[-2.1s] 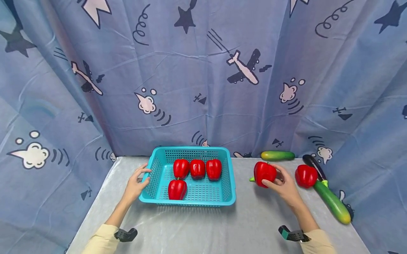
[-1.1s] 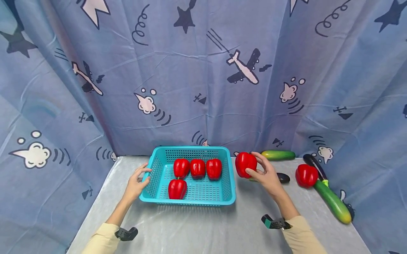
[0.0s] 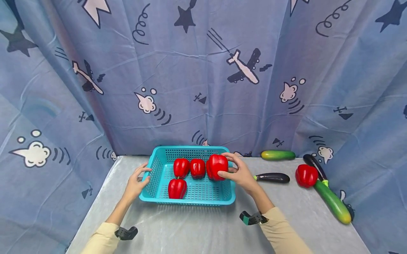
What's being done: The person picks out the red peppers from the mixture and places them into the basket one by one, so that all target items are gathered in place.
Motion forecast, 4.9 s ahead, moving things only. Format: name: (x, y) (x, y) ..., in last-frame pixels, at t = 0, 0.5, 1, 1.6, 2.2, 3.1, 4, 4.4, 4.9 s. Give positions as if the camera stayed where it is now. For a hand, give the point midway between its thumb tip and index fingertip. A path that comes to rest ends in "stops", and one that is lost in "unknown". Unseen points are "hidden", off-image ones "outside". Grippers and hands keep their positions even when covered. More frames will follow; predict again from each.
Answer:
red bell pepper: (217, 167) (210, 170) (206, 171) (203, 176) (198, 180) (196, 185) stops
right hand: (227, 163) (217, 165) (214, 166) (210, 171) (206, 174) (203, 179) (202, 180) stops

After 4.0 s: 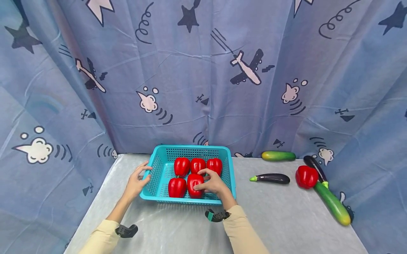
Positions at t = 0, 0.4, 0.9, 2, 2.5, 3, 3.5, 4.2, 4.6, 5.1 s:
right hand: (203, 180) (203, 182) (203, 183) (216, 169) (232, 166) (251, 169) (273, 172) (304, 173) (315, 172) (319, 169)

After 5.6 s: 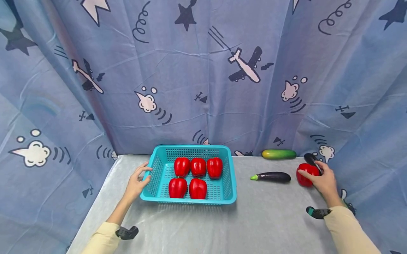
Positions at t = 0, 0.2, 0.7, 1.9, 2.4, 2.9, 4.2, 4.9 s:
red bell pepper: (307, 175) (307, 175) (307, 175) (296, 170) (287, 170) (274, 169) (239, 167) (221, 170)
right hand: (316, 166) (315, 166) (315, 168) (305, 163) (296, 161) (282, 162) (249, 161) (229, 164)

